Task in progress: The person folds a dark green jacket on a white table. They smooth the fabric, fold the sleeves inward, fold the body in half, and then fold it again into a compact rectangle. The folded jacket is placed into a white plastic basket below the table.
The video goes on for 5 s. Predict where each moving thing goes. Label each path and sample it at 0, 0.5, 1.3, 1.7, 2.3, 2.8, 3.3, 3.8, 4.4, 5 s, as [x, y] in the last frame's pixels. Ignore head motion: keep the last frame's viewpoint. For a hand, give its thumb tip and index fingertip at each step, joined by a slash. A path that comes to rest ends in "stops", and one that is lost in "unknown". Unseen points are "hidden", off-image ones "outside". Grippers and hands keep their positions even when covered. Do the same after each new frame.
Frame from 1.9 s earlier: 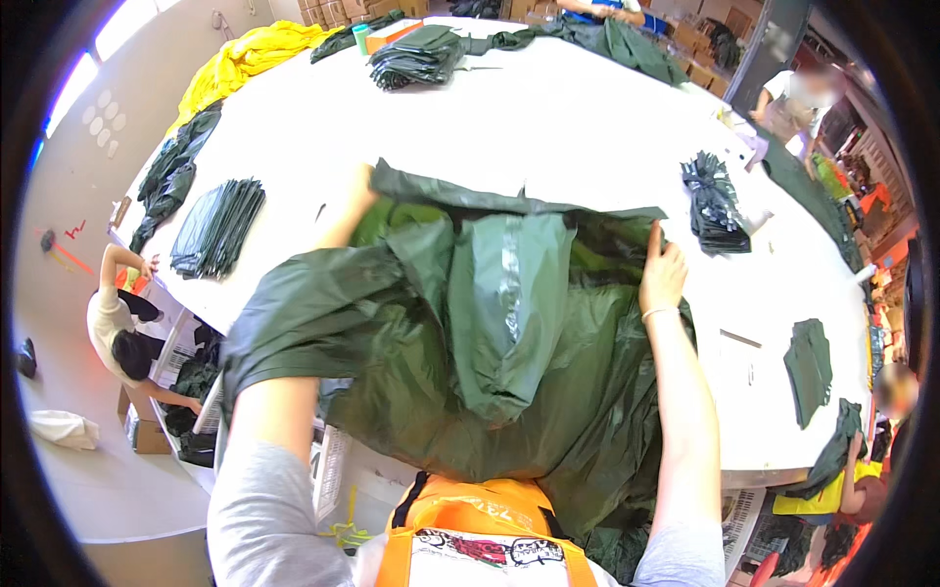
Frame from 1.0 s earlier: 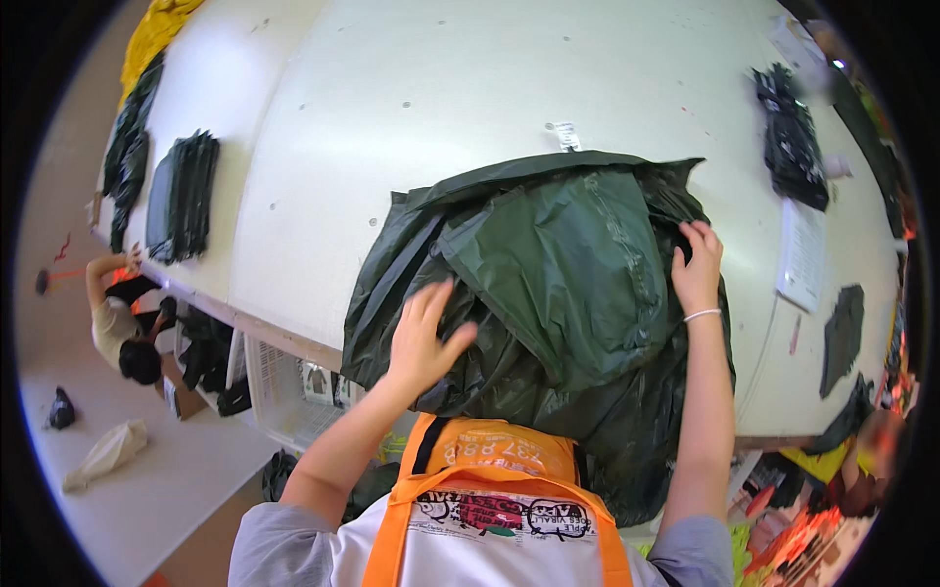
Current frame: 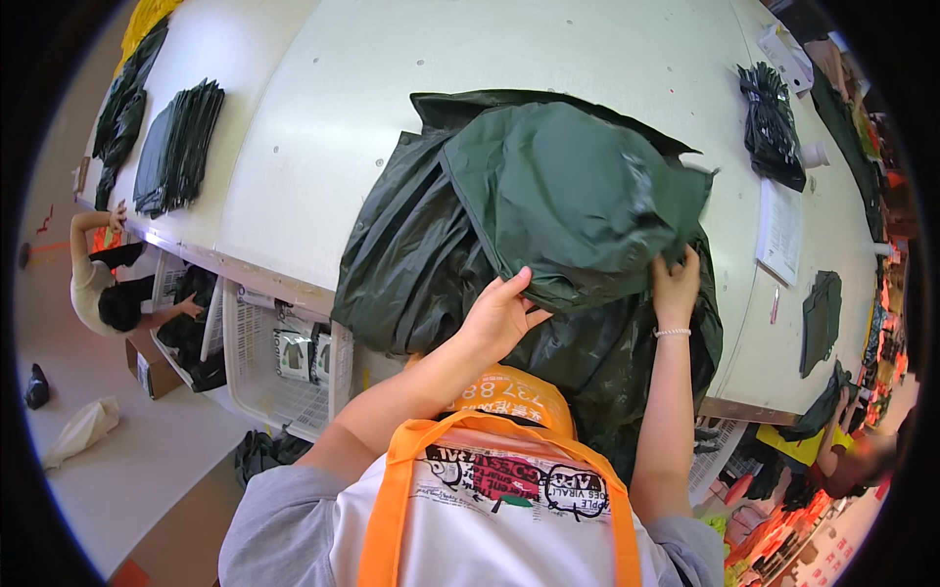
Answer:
dark green jacket: [536, 257] [523, 256] [547, 262] [544, 268] [538, 265] [535, 264] [576, 281] [553, 270] [543, 266] [546, 217]
left hand: [518, 267]/[536, 264] [586, 264]/[602, 271] [430, 233]/[433, 201] [548, 271]/[549, 252] [530, 331]/[542, 328] [457, 219]/[450, 200] [441, 174]/[437, 183] [498, 253]/[499, 217] [404, 142]/[387, 119] [432, 78]/[419, 77]
right hand: [658, 259]/[678, 239] [523, 247]/[519, 255] [644, 286]/[639, 270] [651, 254]/[653, 267] [694, 221]/[697, 231] [522, 313]/[526, 288] [607, 313]/[611, 298] [558, 317]/[562, 286] [671, 183]/[674, 170] [675, 144]/[685, 162]

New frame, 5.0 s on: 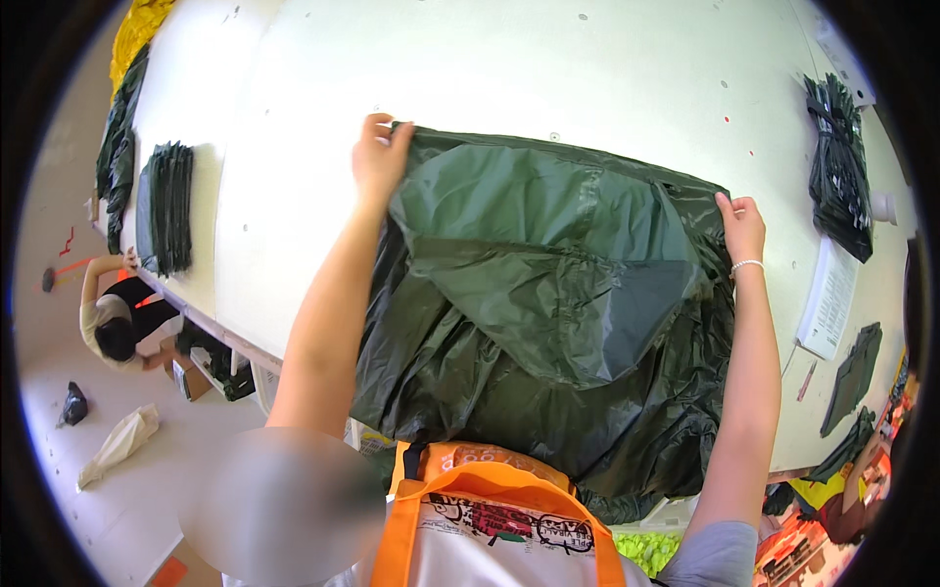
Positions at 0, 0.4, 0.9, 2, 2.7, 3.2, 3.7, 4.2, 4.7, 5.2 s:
dark green jacket: [546, 308] [542, 310] [565, 325] [595, 323] [601, 311] [600, 311] [554, 312] [537, 333] [542, 323] [546, 330]
small pink thread snips: [806, 382] [806, 382] [806, 382] [799, 352] [754, 240] [753, 238] [783, 341] [784, 389] stops
left hand: [397, 124]/[382, 121] [598, 349]/[616, 299] [399, 257]/[388, 240] [719, 228]/[697, 206] [724, 225]/[713, 215] [722, 221]/[716, 215] [396, 251]/[375, 236] [469, 251]/[445, 202] [553, 300]/[578, 263] [591, 341]/[598, 301]
right hand: [726, 192]/[735, 213] [717, 249]/[694, 269] [687, 296]/[699, 279] [799, 354]/[806, 349] [734, 243]/[746, 235] [736, 239]/[745, 230] [781, 330]/[788, 327] [679, 282]/[690, 256] [597, 394]/[592, 354] [581, 308]/[592, 307]

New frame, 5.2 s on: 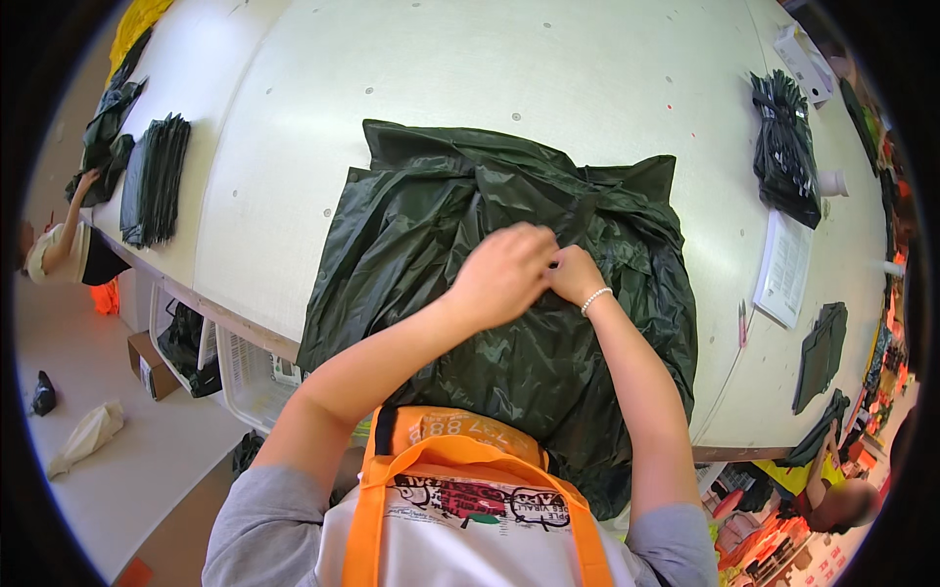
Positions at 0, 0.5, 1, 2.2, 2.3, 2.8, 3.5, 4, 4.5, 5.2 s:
dark green jacket: [507, 291] [509, 289] [514, 294] [503, 297] [501, 296] [502, 296] [509, 306] stops
small pink thread snips: [742, 324] [734, 314] [584, 155] [562, 159] [613, 196] [727, 311] [715, 329] stops
left hand: [547, 285]/[551, 247] [535, 169]/[525, 152] [532, 204]/[533, 196] [534, 183]/[530, 177] [531, 178]/[527, 172] [294, 304]/[275, 281] [498, 288]/[508, 268] [503, 309]/[502, 297] [498, 297]/[500, 286] [514, 261]/[522, 240]
right hand: [538, 270]/[549, 271] [737, 324]/[740, 321] [584, 172]/[580, 162] [556, 188]/[566, 190] [556, 187]/[566, 188] [725, 306]/[733, 302] [524, 310]/[538, 314] [509, 320]/[518, 300] [515, 299]/[517, 286] [532, 244]/[532, 238]

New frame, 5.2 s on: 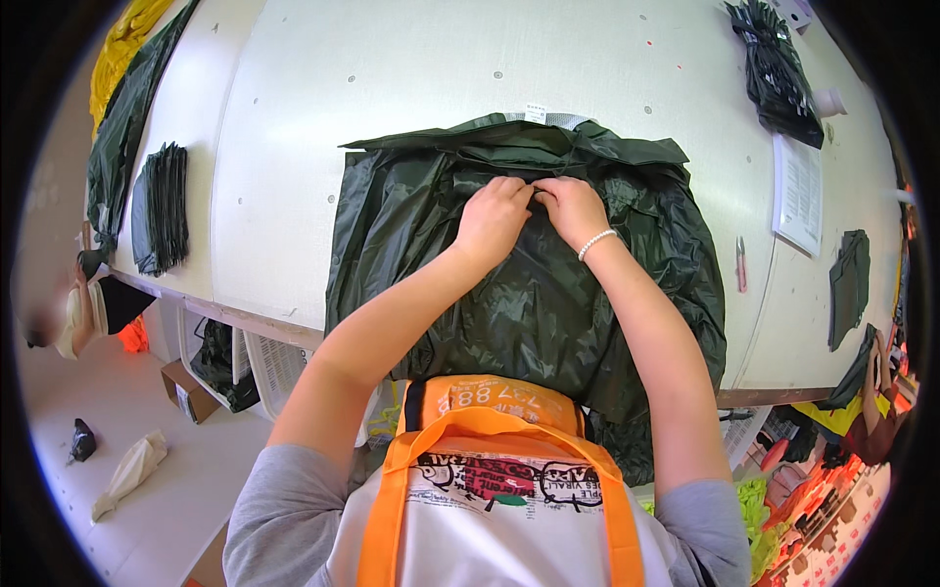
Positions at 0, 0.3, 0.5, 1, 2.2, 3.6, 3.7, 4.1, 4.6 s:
dark green jacket: [526, 264] [523, 259] [521, 256] [525, 259] [524, 248] [517, 237] stops
left hand: [522, 212]/[526, 190] [518, 217]/[525, 202] [518, 216]/[524, 202] [518, 177]/[515, 168] [485, 112]/[482, 110] [572, 128]/[564, 94] [580, 125]/[572, 103] [585, 108]/[584, 100] [597, 100]/[583, 106]
right hand: [537, 193]/[538, 188] [556, 142]/[566, 148] [537, 152]/[535, 145] [536, 198]/[534, 183] [533, 144]/[532, 138] [610, 118]/[607, 94] [610, 116]/[608, 98] [607, 98]/[610, 96] [606, 106]/[607, 103]

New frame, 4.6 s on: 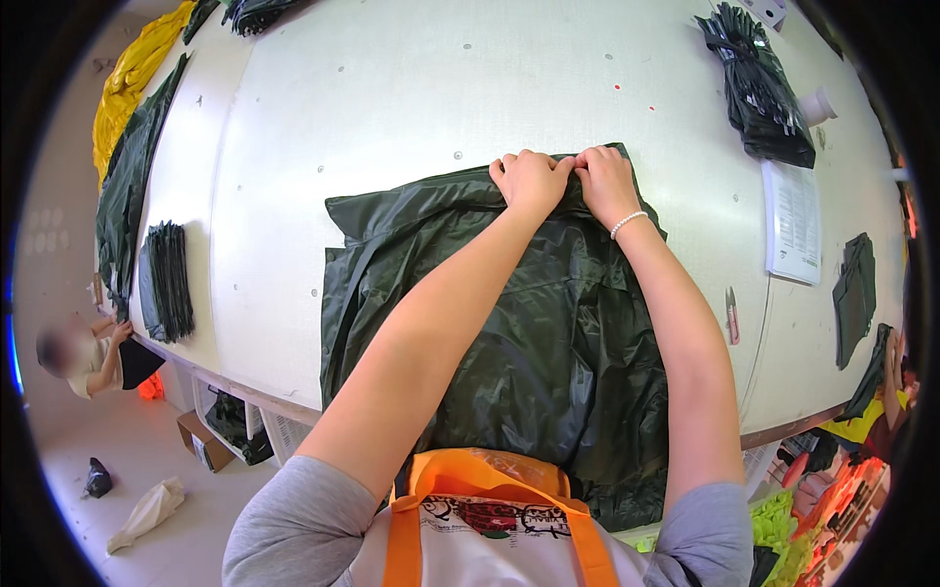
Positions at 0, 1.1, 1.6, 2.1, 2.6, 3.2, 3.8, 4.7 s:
dark green jacket: [499, 316] [511, 317] [499, 312] [469, 322] [462, 326] [399, 391] [402, 451] [506, 333]
small pink thread snips: [731, 316] [735, 305] [689, 213] [411, 194] [353, 201] [282, 310] [281, 452] [658, 238]
left hand: [569, 165]/[555, 172] [405, 199]/[396, 181] [408, 180]/[408, 179] [409, 187]/[407, 185] [467, 390]/[451, 380] [334, 312]/[335, 293] [335, 365]/[331, 351] [338, 267]/[301, 244]
right hand: [579, 170]/[580, 166] [736, 300]/[749, 287] [691, 224]/[693, 209] [437, 192]/[452, 188] [368, 215]/[380, 184] [355, 270]/[369, 241] [353, 384]/[351, 366] [634, 233]/[653, 229]

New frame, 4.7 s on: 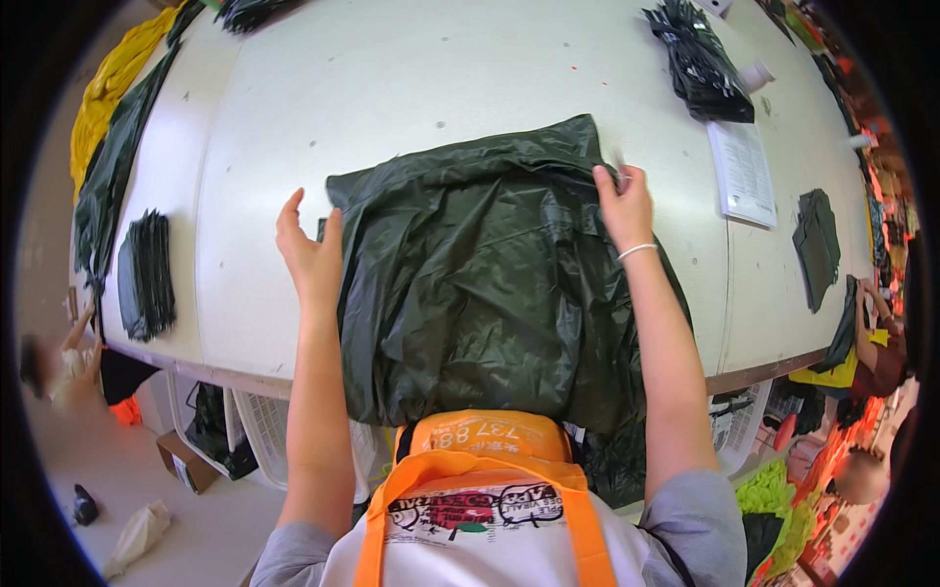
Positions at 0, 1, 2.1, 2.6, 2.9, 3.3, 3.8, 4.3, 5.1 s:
dark green jacket: [492, 279] [528, 259] [568, 259] stops
small pink thread snips: [620, 172] [601, 154] [621, 195] [625, 191] [626, 190] [629, 193] [652, 180] [640, 172] [631, 185]
left hand: [339, 210]/[305, 190] [584, 135]/[575, 143] [599, 173]/[602, 163] [601, 177]/[607, 168] [599, 179]/[609, 171] [599, 179]/[608, 172] [593, 177]/[597, 167] [606, 171]/[604, 161] [603, 176]/[607, 167]
right hand: [599, 176]/[615, 175] [597, 154]/[599, 150] [623, 203]/[618, 208] [627, 199]/[626, 208] [629, 199]/[628, 209] [634, 201]/[632, 210] [630, 187]/[636, 184] [638, 171]/[643, 167] [637, 189]/[635, 206]

